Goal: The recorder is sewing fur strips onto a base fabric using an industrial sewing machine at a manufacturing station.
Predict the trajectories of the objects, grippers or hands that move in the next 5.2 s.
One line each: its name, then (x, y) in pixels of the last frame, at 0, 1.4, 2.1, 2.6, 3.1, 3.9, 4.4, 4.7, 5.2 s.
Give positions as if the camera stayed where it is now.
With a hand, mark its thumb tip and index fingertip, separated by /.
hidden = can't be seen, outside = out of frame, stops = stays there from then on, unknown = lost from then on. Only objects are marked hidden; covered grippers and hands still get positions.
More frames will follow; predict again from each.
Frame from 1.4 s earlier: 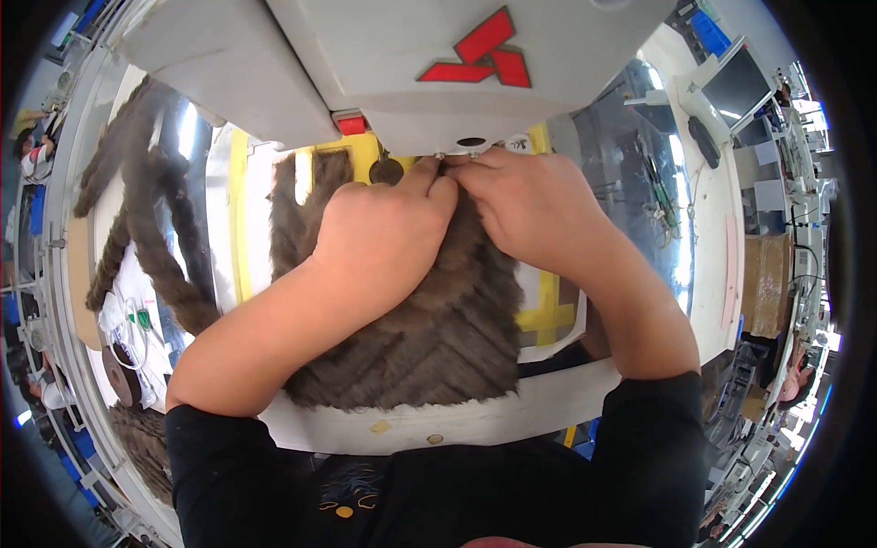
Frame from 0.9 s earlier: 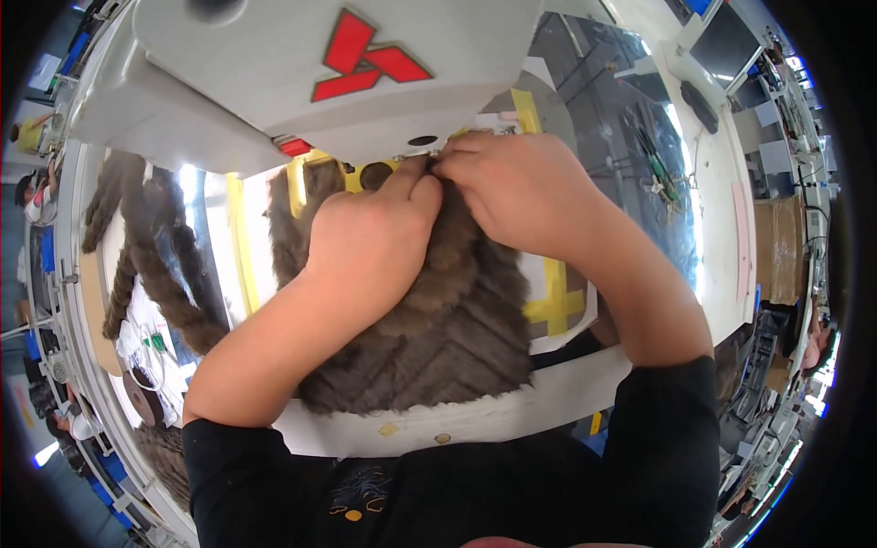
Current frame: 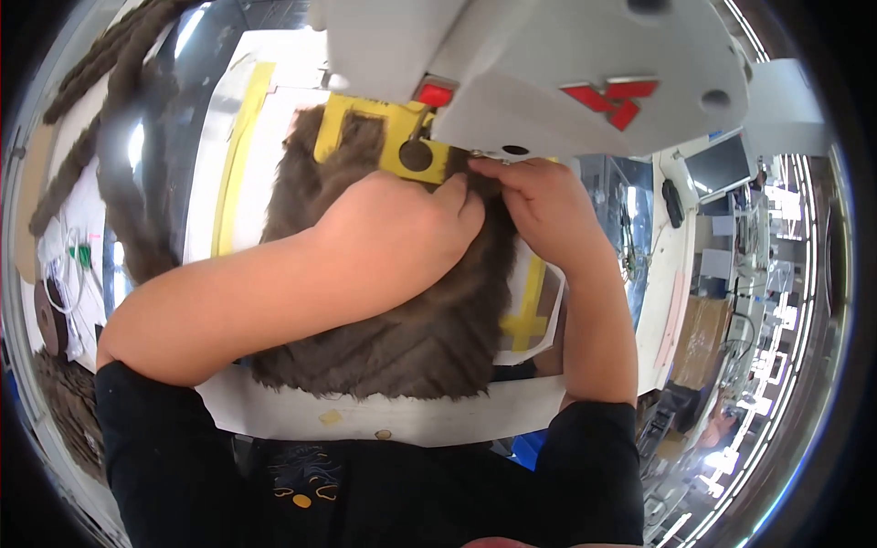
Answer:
brown fur panel with attached fur handle: (391, 310) (351, 298) (406, 276) (400, 280) (396, 288) (395, 290) (407, 296) (445, 320) (498, 334)
left hand: (423, 234)/(452, 197) (416, 210)/(434, 177) (410, 194)/(423, 177) (393, 188)/(415, 171) (387, 209)/(414, 190) (382, 225)/(417, 208) (387, 224)/(416, 203) (417, 240)/(429, 216) (444, 323)/(447, 313)
right hand: (508, 186)/(474, 167) (509, 147)/(501, 127) (501, 196)/(472, 167) (482, 200)/(458, 176) (478, 215)/(455, 195) (478, 226)/(465, 221) (485, 227)/(460, 209) (512, 230)/(487, 212) (576, 263)/(586, 232)

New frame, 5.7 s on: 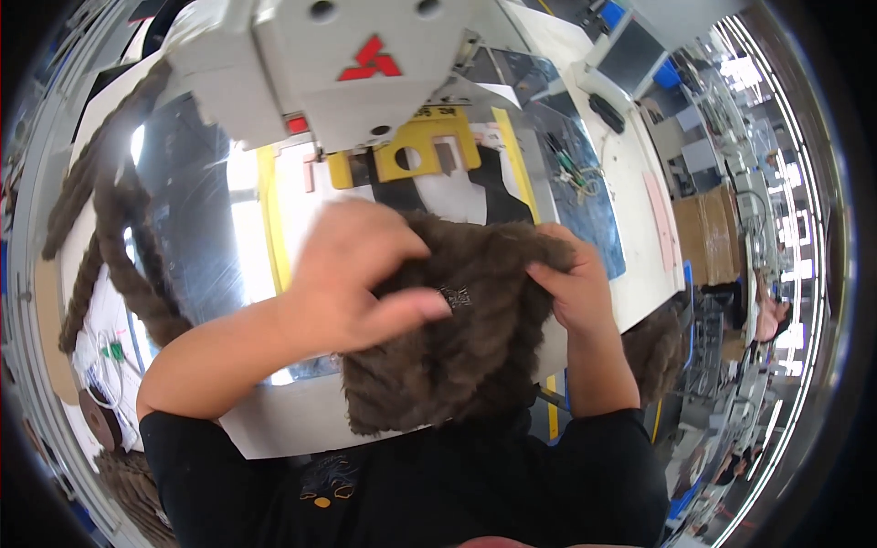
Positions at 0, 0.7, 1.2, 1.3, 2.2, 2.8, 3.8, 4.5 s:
brown fur panel with attached fur handle: (449, 318) (465, 333) (456, 340) (459, 345) (676, 333) hidden hidden hidden
left hand: (437, 307)/(413, 248) (394, 301)/(415, 262) (387, 322)/(408, 310) (383, 348)/(400, 338) (424, 354)/(424, 308) unknown
right hand: (524, 261)/(524, 239) (581, 324)/(578, 310) (558, 342)/(563, 322) (578, 348)/(583, 345) (711, 346)/(709, 340) (610, 246)/(617, 233) (531, 246)/(541, 229) (533, 242)/(542, 227)

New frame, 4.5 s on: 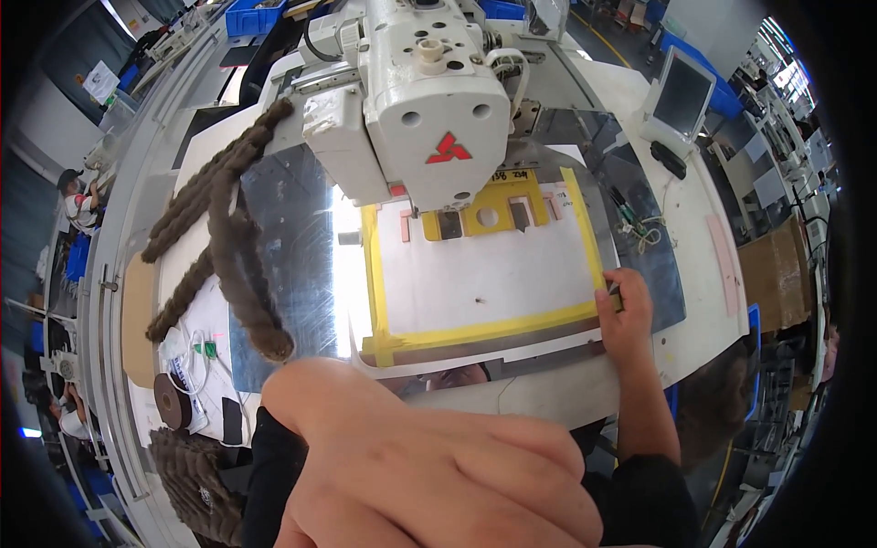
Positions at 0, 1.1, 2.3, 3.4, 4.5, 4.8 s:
brown fur panel with black tabs: (195, 482) (205, 487) (191, 495) (186, 497) (539, 433) (497, 399)
right hand: (599, 292)/(609, 278) (611, 273)/(610, 262) (596, 284)/(601, 285) (602, 286)/(604, 278) (634, 389)/(631, 347) (556, 313)/(544, 296)

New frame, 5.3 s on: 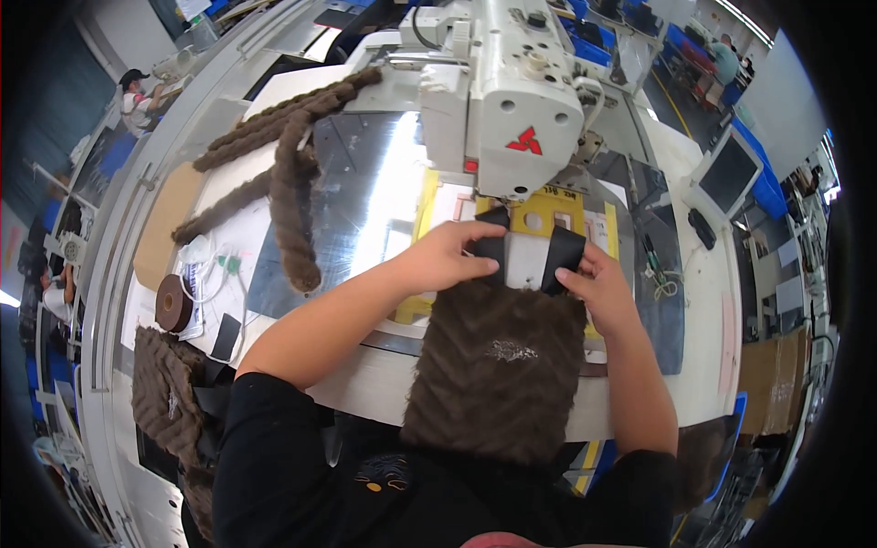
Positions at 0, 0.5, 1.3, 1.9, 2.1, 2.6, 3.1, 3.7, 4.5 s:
brown fur panel with black tabs: (496, 370) (493, 366) (509, 320) (511, 321) (513, 306) (513, 298) stops
left hand: (492, 269)/(501, 236) (438, 214)/(434, 198) (444, 242)/(435, 220) (451, 265)/(452, 238) (455, 248)/(456, 226) (453, 235)/(454, 213) (444, 241)/(449, 218) (445, 243)/(449, 222) (436, 236)/(443, 212)
right hand: (558, 271)/(557, 253) (583, 253)/(587, 261) (594, 267)/(599, 257) (579, 289)/(585, 271) (581, 270)/(586, 254) (585, 252)/(590, 240) (582, 258)/(584, 248) (582, 258)/(580, 243) (577, 258)/(581, 229)

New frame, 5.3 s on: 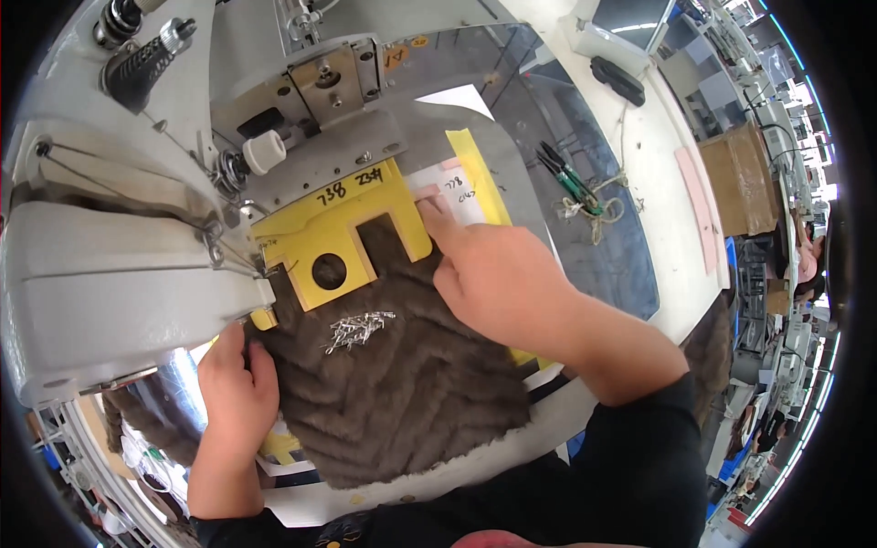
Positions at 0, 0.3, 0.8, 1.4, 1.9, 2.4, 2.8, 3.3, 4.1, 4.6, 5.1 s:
brown fur panel with black tabs: (391, 370) (391, 368) (350, 381) (215, 462) (226, 492) (233, 542) (270, 527) outside stops
long brown fur strip: (144, 427) (144, 427) (144, 427) (144, 427) (144, 427) (144, 427) (144, 427) (102, 394) (241, 513) (317, 490) (307, 496)
left hand: (249, 346)/(243, 335) (249, 342)/(243, 352) (271, 334)/(262, 315) (283, 334)/(261, 289) (271, 323)/(255, 281) (276, 315)/(262, 278) (231, 311)/(210, 293) (114, 373)/(111, 371) (143, 526)/(108, 445) outside outside
right hand: (451, 263)/(442, 208) (449, 265)/(442, 218) (463, 246)/(440, 214) (488, 230)/(461, 192) (471, 227)/(458, 194) (482, 220)/(465, 185) (468, 212)/(449, 176) (450, 213)/(441, 177) (535, 311)/(529, 302) (439, 424)/(380, 407) (417, 472)/(397, 444)

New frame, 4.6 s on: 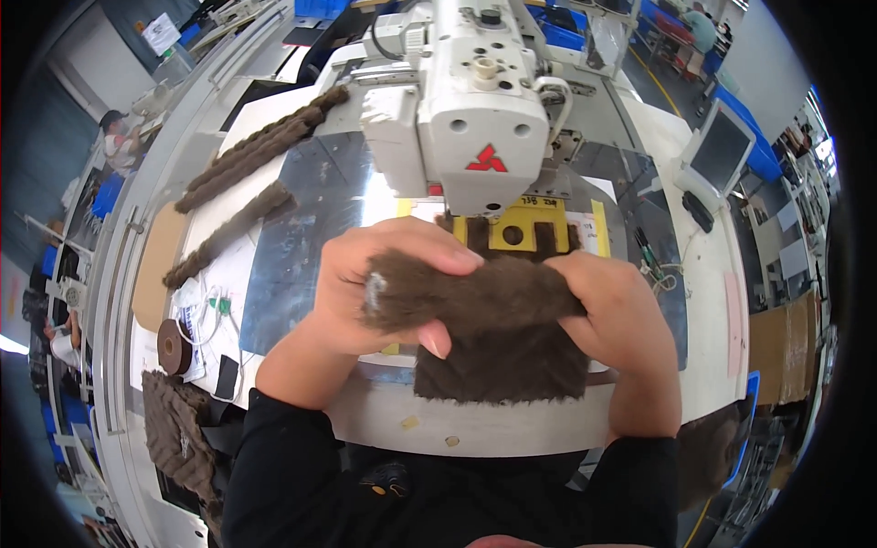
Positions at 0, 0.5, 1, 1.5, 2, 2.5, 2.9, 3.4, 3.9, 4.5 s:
long brown fur strip: (500, 295) (461, 320) (441, 302) (492, 374) (501, 385) (502, 363) (497, 341) (477, 333) (474, 327) (478, 325)
left hand: (453, 357)/(460, 266) (442, 344)/(434, 291) (460, 325)/(457, 274) (483, 346)/(501, 327) (483, 352)/(509, 336) (522, 328)/(521, 266) (492, 292)/(521, 262) (463, 285)/(482, 268) (466, 272)/(480, 244) (473, 262)/(476, 240)
right hand: (559, 313)/(546, 273) (522, 359)/(516, 337) (450, 388)/(477, 378) (499, 377)/(505, 297) (507, 367)/(517, 332) (540, 307)/(562, 293) (512, 225)/(523, 237) (484, 239)/(492, 221) (480, 233)/(489, 202) (489, 227)/(501, 217)

